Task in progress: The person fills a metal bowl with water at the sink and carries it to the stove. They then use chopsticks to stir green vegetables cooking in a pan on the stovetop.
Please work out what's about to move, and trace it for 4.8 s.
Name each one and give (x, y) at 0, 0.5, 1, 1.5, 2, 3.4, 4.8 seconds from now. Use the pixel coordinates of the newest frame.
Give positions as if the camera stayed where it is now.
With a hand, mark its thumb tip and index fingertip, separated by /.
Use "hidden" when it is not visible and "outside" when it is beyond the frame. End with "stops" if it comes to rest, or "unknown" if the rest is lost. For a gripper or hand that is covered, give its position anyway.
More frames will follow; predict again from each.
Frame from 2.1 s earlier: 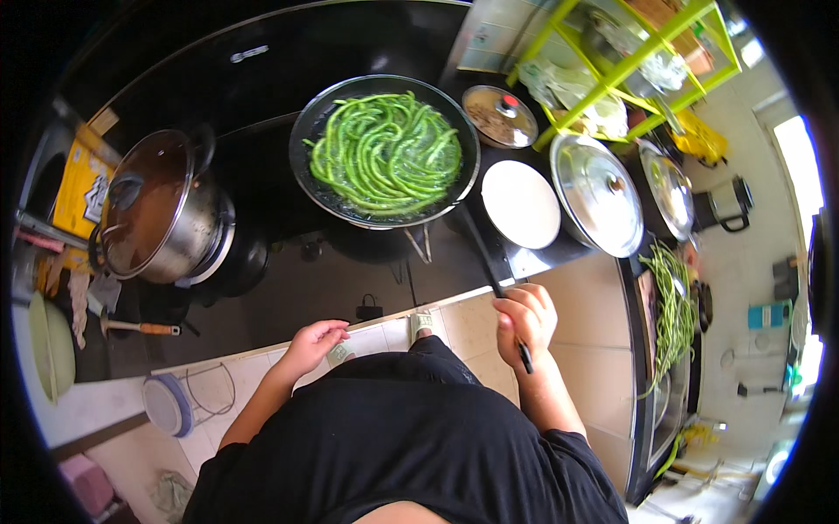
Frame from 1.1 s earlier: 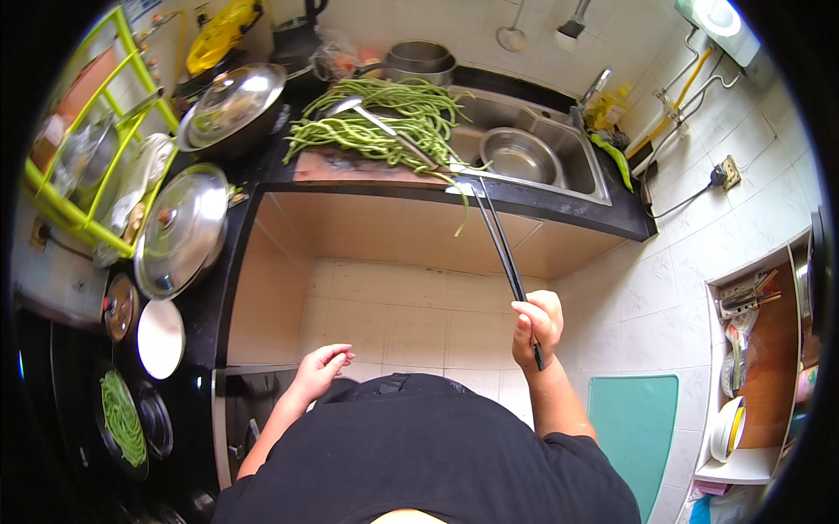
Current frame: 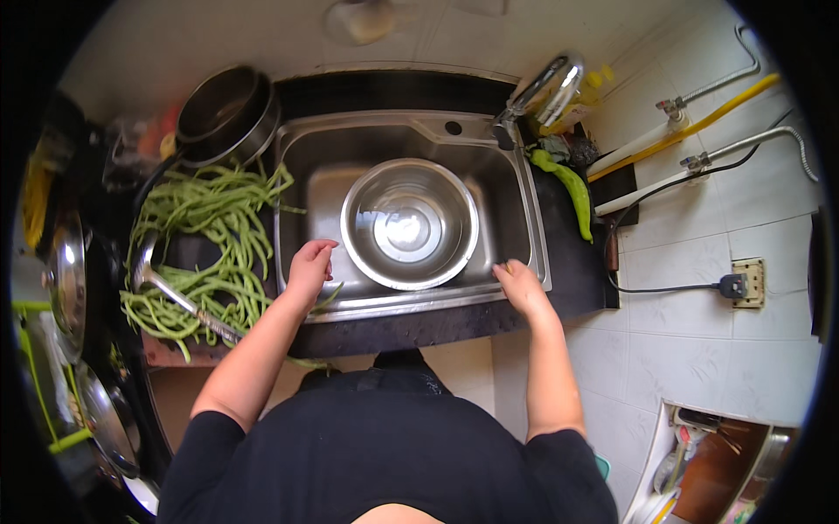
stainless steel bowl: (409, 224) (405, 229) (409, 221) (393, 229) (264, 429) outside outside
pair of long black chopsticks: hidden (459, 215) (472, 200) (491, 171) (326, 317) outside outside
left hand: (330, 248)/(337, 245) (352, 264)/(341, 257) (356, 265)/(340, 261) (330, 293)/(314, 277) (264, 493)/(245, 482) outside outside
right hand: (496, 269)/(503, 275) (461, 224)/(467, 228) (470, 214)/(478, 212) (483, 190)/(494, 187) (314, 331)/(321, 328) outside unknown

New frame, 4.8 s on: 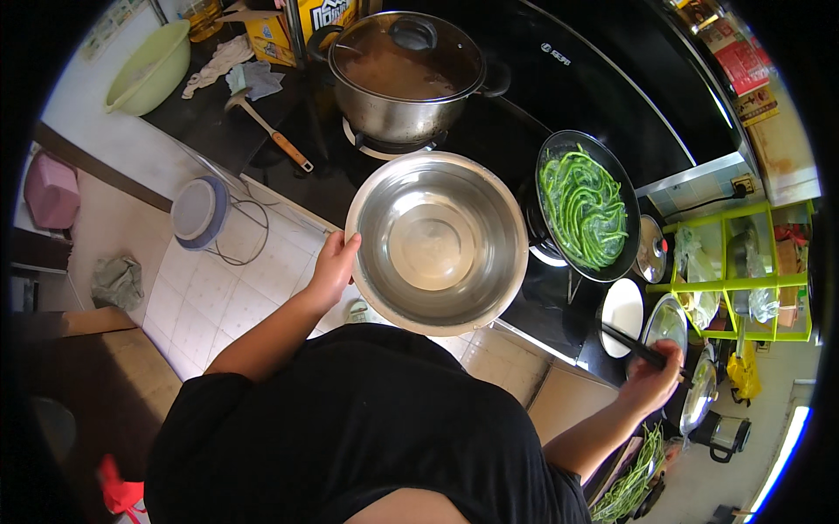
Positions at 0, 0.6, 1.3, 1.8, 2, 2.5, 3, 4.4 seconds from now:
stainless steel bowl: (437, 242) (433, 239) (374, 244) (363, 246) (364, 246) (364, 248) (367, 248) (431, 231)
pair of long black chopsticks: (642, 351) (564, 291) (542, 295) (471, 209) (460, 197) (457, 193) (489, 223) (571, 294)
left hand: (358, 233)/(358, 242) (393, 292)/(399, 285) (305, 292)/(308, 282) (290, 293)/(296, 286) (292, 293)/(300, 287) (290, 295)/(297, 290) (296, 295)/(303, 288) (371, 265)/(378, 266)
right hand: (683, 352)/(663, 343) (618, 328)/(598, 316) (540, 319)/(544, 314) (482, 215)/(476, 210) (471, 200)/(466, 194) (463, 188)/(458, 185) (506, 231)/(499, 226) (597, 340)/(596, 337)

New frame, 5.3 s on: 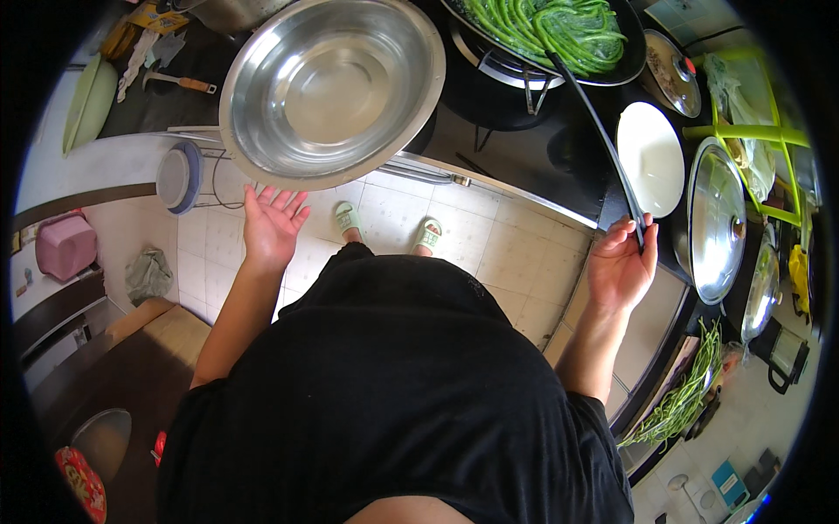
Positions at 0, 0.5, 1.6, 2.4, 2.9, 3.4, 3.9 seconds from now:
stainless steel bowl: (332, 89) (332, 89) (332, 89) (332, 89) (337, 96) (339, 103) (340, 109)
pair of long black chopsticks: (606, 144) (639, 126) (574, 21) (592, 2) (596, 39) (622, 65) (613, 67)
bright green cooked long beans: (548, 29) (548, 29) (555, 12) (538, 28) (535, 16) stops
left hand: (246, 186)/(274, 186) (223, 180)/(232, 172) (243, 170)/(223, 148) (290, 154)/(277, 133) (265, 165)/(261, 168) (277, 180)/(275, 180) (275, 185)/(276, 176)
right hand: (656, 230)/(649, 219) (703, 183)/(683, 160) (604, 13)/(595, 17) (604, 5)/outside (623, 49)/(611, 42) (650, 68)/(636, 59) (647, 66)/(628, 63)

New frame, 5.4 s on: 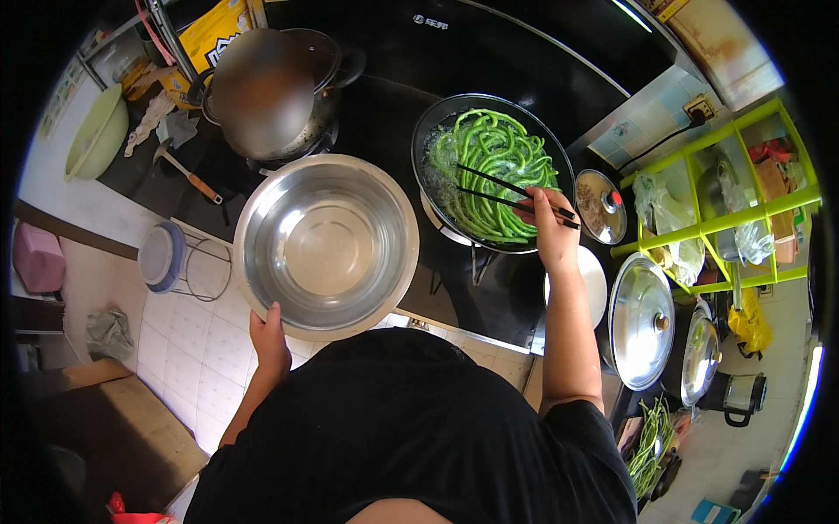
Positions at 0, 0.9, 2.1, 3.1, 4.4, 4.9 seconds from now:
pair of long black chopsticks: (518, 198) (544, 153) (558, 232) (557, 211) (538, 232) (541, 229)
right hand: (537, 193)/(527, 191) (560, 151)/(552, 150) (567, 230)/(561, 225) (574, 218)/(566, 211) (555, 230)/(549, 225) (583, 227)/(569, 224)

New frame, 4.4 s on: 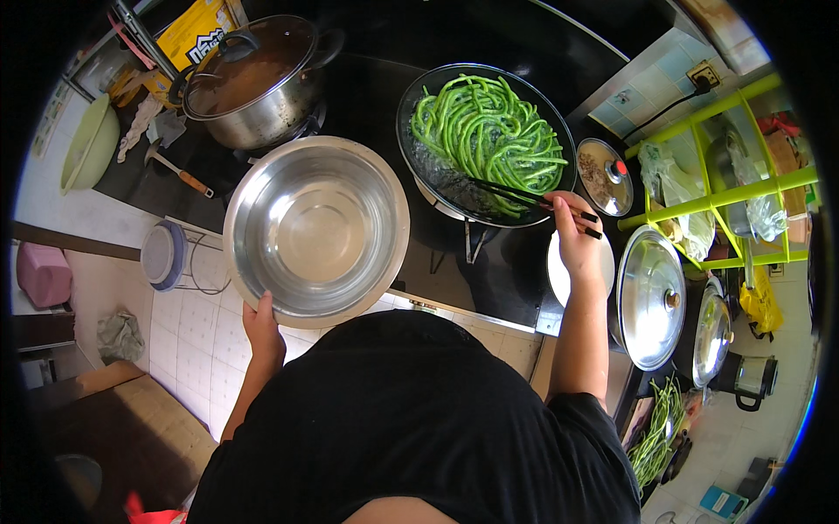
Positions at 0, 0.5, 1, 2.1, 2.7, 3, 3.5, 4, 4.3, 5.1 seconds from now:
pair of long black chopsticks: (537, 204) (540, 200) (550, 216) (553, 163) (509, 153) (525, 151) (531, 138) (564, 168) (586, 212) (588, 231)
right hand: (555, 201)/(549, 197) (586, 197)/(571, 194) (583, 216)/(571, 214) (573, 165)/(565, 161) (535, 155)/(528, 150) (548, 141)/(538, 139) (542, 137)/(540, 133) (579, 173)/(577, 167) (582, 202)/(582, 195) (602, 222)/(591, 223)

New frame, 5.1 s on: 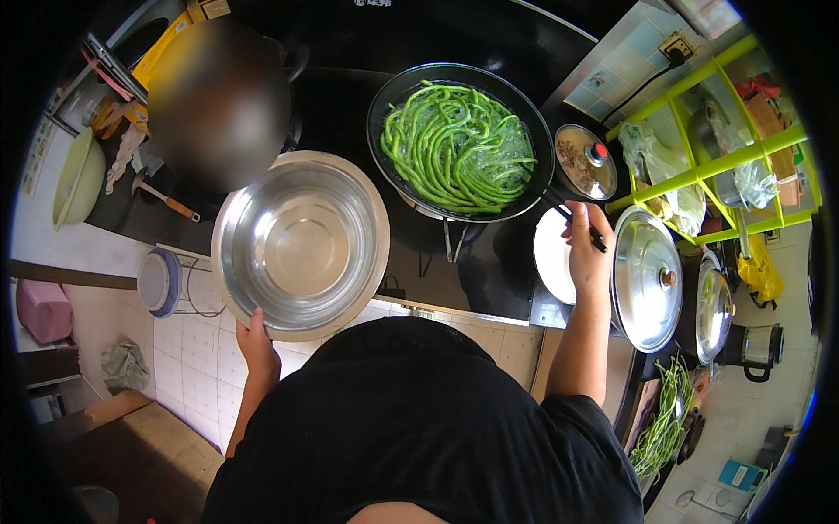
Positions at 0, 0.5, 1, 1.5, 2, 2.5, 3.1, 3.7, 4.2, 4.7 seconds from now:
pair of long black chopsticks: (569, 217) (557, 217) (533, 207) (533, 207) (540, 206) (539, 220) (514, 215) (499, 193) (487, 148) (476, 119)
right hand: (582, 206)/(572, 209) (579, 197)/(564, 211) (550, 184)/(539, 200) (559, 185)/(548, 203) (573, 186)/(556, 202) (565, 202)/(552, 218) (549, 211)/(535, 222) (525, 182)/(516, 194) (520, 148)/(508, 153) (498, 121)/(489, 128)

